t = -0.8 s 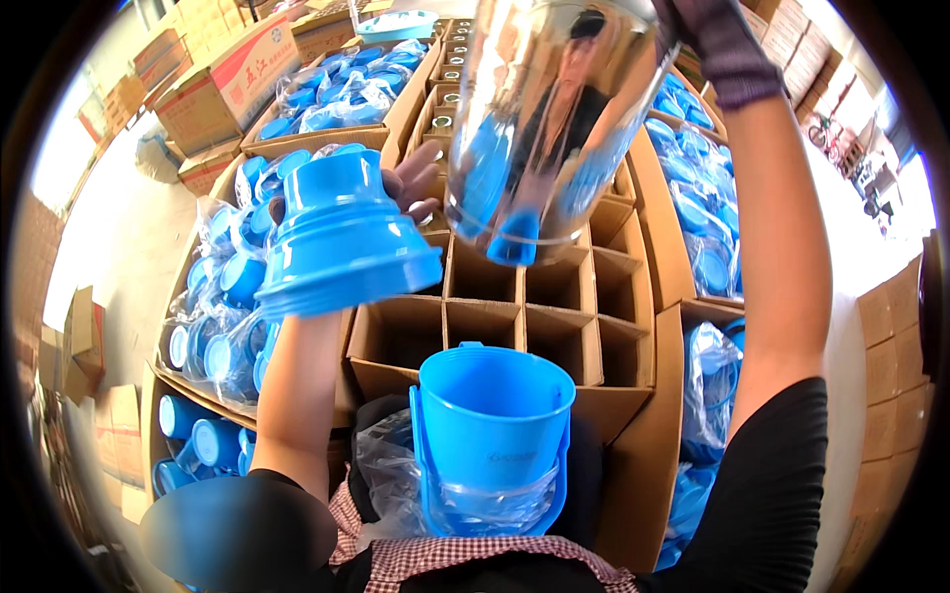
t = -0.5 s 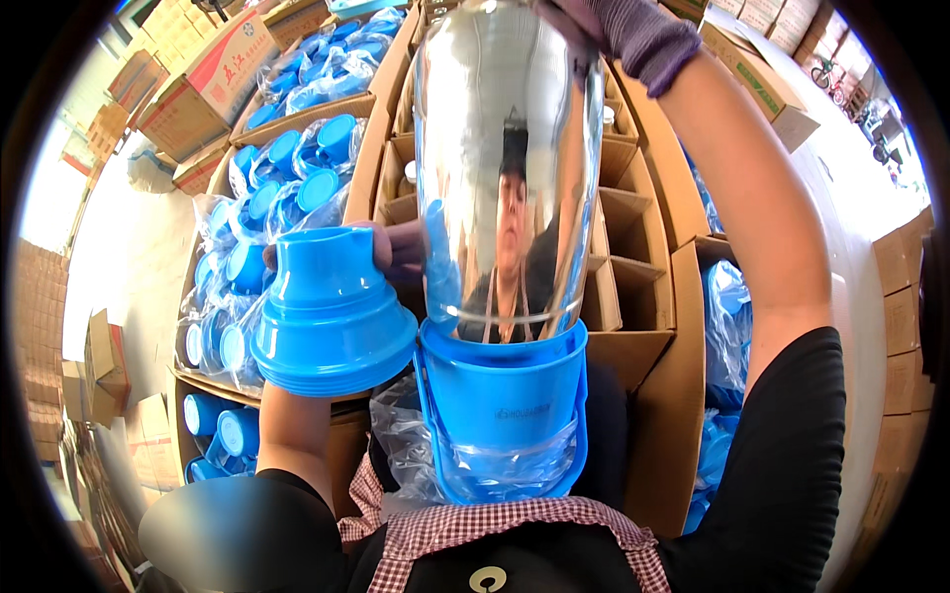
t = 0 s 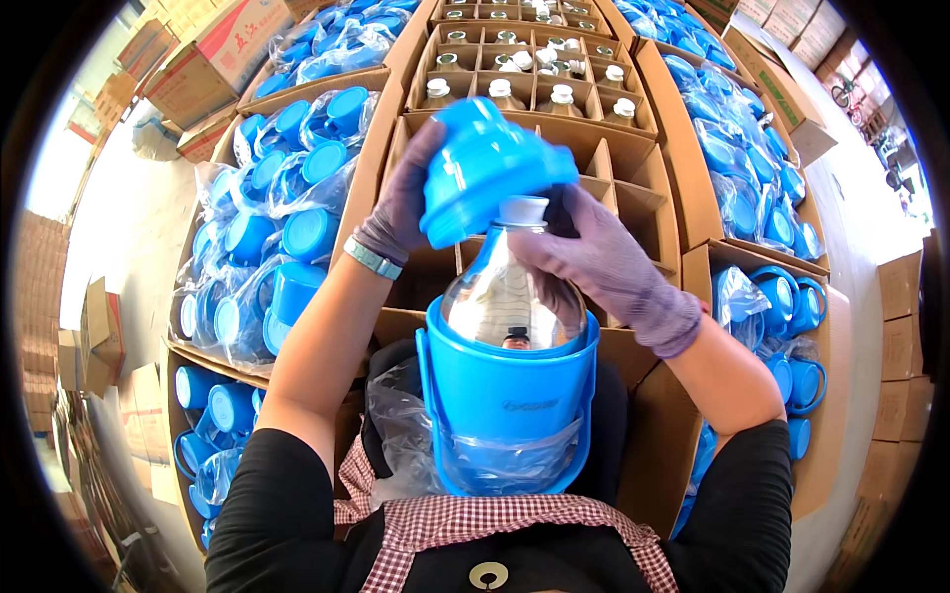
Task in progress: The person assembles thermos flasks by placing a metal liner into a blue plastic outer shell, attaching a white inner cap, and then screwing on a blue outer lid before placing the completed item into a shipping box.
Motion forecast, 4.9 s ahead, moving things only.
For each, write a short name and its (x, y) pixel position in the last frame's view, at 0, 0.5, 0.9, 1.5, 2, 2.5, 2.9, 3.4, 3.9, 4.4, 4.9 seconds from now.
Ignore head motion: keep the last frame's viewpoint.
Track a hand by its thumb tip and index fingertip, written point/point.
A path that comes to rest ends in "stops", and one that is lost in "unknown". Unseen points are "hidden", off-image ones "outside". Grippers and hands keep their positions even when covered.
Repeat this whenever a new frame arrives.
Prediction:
blue thermos shell with handle: (509, 408) (525, 401) (522, 416) (541, 399) (568, 589) outside outside outside outside outside outside
blue thermos shoulder lid: (490, 170) (515, 258) (519, 280) (534, 256) (560, 392) outside (584, 552) outside outside outside (581, 559)
clear plastic bag: (453, 449) (466, 448) (466, 454) (479, 457) (475, 549) outside outside outside outside outside outside
left hand: (433, 116)/(493, 123) (488, 229)/(531, 216) (487, 239)/(527, 219) (549, 316)/(472, 200) (514, 241)/(555, 242) outside/(410, 452) outside/(471, 497) outside/(489, 475) outside/(510, 532) outside/(531, 527) (481, 569)/(485, 403)
right hand: (515, 237)/(517, 203) (524, 230)/(523, 194) (503, 332)/(522, 180) (627, 282)/(556, 198) (629, 558)/(562, 551) outside (573, 563)/(626, 462) outside outside outside (608, 552)/(604, 516)

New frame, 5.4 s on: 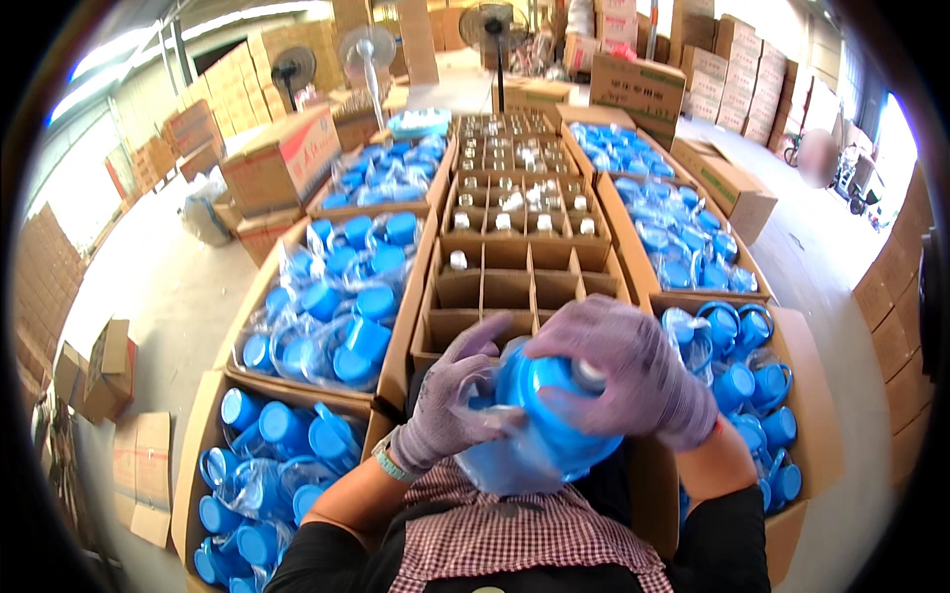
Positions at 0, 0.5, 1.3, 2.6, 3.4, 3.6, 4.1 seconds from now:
blue thermos shell with handle: (522, 430) (500, 448) (445, 306) (475, 380) (613, 437) (725, 379) (774, 408)
blue thermos shoulder lid: (572, 397) (448, 329) (331, 258) (397, 286) (669, 477) (763, 468) (789, 503)
clear plastic bag: (502, 460) (436, 470) (378, 329) (457, 443) (612, 429) (733, 391) (778, 426)
left hand: (526, 426)/(508, 371) (311, 470)/(325, 380) (351, 379)/(391, 343) (358, 383)/(385, 361) (637, 437)/(670, 409) (743, 542)/(764, 541) (638, 390)/(635, 392)
right hand: (555, 389)/(543, 356) (522, 396)/(509, 366) (600, 394)/(608, 389) (612, 404)/(614, 371) (654, 514)/(695, 463) (750, 506)/(786, 492) (793, 531)/(804, 529)

